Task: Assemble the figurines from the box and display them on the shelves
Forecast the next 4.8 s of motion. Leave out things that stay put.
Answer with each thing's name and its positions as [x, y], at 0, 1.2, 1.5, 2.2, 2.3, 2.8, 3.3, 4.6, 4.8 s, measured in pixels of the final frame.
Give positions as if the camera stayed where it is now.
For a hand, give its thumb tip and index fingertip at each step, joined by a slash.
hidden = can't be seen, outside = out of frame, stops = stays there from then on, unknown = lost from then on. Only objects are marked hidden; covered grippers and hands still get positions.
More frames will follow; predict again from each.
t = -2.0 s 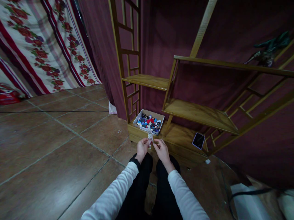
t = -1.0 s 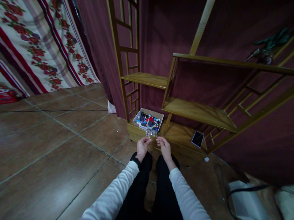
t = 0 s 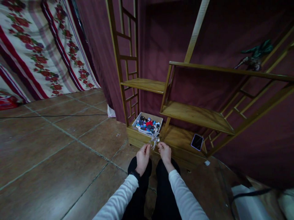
right hand: [160, 145]/[158, 144] [156, 146]/[155, 145] [154, 147]/[153, 145] [158, 146]/[157, 144] [158, 146]/[157, 144] [158, 146]/[157, 144] [158, 146]/[156, 144] [156, 148]/[154, 146] [154, 150]/[151, 148]

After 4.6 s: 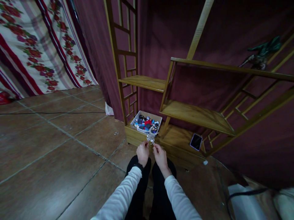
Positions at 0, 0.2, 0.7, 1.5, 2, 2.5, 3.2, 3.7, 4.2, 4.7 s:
clear crystal deer figurine: [151, 139] [151, 141] [149, 141] [151, 137] [156, 140] [159, 139] [157, 142] [155, 142] stops
left hand: [148, 145]/[148, 143] [149, 144]/[150, 143] [151, 144]/[151, 145] [150, 145]/[149, 144] [152, 147]/[152, 145] [152, 149]/[152, 146] [156, 147]/[157, 146] [153, 144]/[154, 146] [152, 146]/[152, 144] [152, 145]/[152, 144]
right hand: [155, 148]/[153, 146] [152, 151]/[149, 148] [153, 148]/[151, 146] [157, 146]/[155, 142] [160, 145]/[158, 143] [162, 145]/[158, 145] [158, 147]/[155, 146] [158, 146]/[156, 146] stops

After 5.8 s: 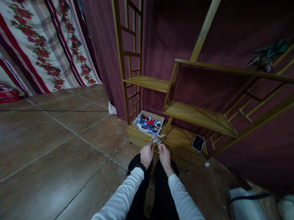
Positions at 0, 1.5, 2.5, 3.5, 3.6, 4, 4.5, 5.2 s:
right hand: [160, 147]/[158, 148] [161, 145]/[159, 145] [161, 148]/[159, 145] [156, 149]/[155, 145] [155, 149]/[154, 145] [158, 148]/[157, 147] [159, 147]/[157, 145] [163, 146]/[160, 142]

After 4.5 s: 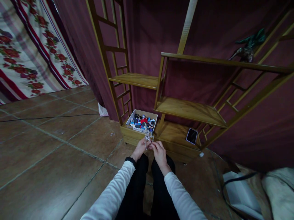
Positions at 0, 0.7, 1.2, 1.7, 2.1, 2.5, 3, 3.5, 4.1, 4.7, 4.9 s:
clear crystal deer figurine: [148, 138] [149, 136] [151, 136] [154, 137] [155, 139] [156, 140] [156, 141] [155, 138] [151, 139] stops
left hand: [152, 142]/[151, 142] [151, 141]/[148, 142] [151, 143]/[150, 144] [150, 149]/[152, 143] [150, 150]/[152, 148] [150, 149]/[152, 148] [150, 149]/[152, 147] [149, 143]/[150, 141] [148, 141]/[148, 141] [151, 143]/[152, 143] [152, 143]/[151, 144]

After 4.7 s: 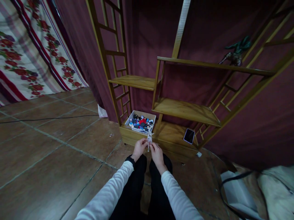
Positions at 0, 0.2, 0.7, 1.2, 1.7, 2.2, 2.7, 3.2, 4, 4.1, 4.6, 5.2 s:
clear crystal deer figurine: [149, 139] [150, 139] [149, 138] [153, 137] [155, 135] [159, 135] [159, 132] [158, 134] [157, 138] [156, 138] [151, 137] [150, 138]
left hand: [149, 142]/[150, 142] [150, 142]/[149, 143] [148, 142]/[148, 142] [149, 146]/[150, 142] [154, 147]/[154, 143] [156, 151]/[160, 143] [152, 145]/[154, 138] [151, 143]/[152, 141] [150, 145]/[151, 144] [149, 145]/[151, 144] [149, 141]/[150, 140] [150, 142]/[151, 141]
right hand: [151, 146]/[148, 145] [152, 145]/[149, 145] [155, 145]/[152, 142] [157, 143]/[154, 142] [156, 140]/[154, 139] [156, 139]/[155, 136] [160, 139]/[159, 136] [158, 142]/[158, 138] [157, 146]/[157, 144] [157, 146]/[156, 144] [153, 147]/[152, 143] [149, 149]/[148, 145]

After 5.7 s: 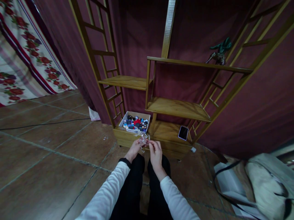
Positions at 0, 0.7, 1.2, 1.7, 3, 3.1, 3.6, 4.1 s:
clear crystal deer figurine: [145, 141] [147, 140] [150, 138] [149, 138] [145, 138] [143, 138] [146, 142] [149, 138]

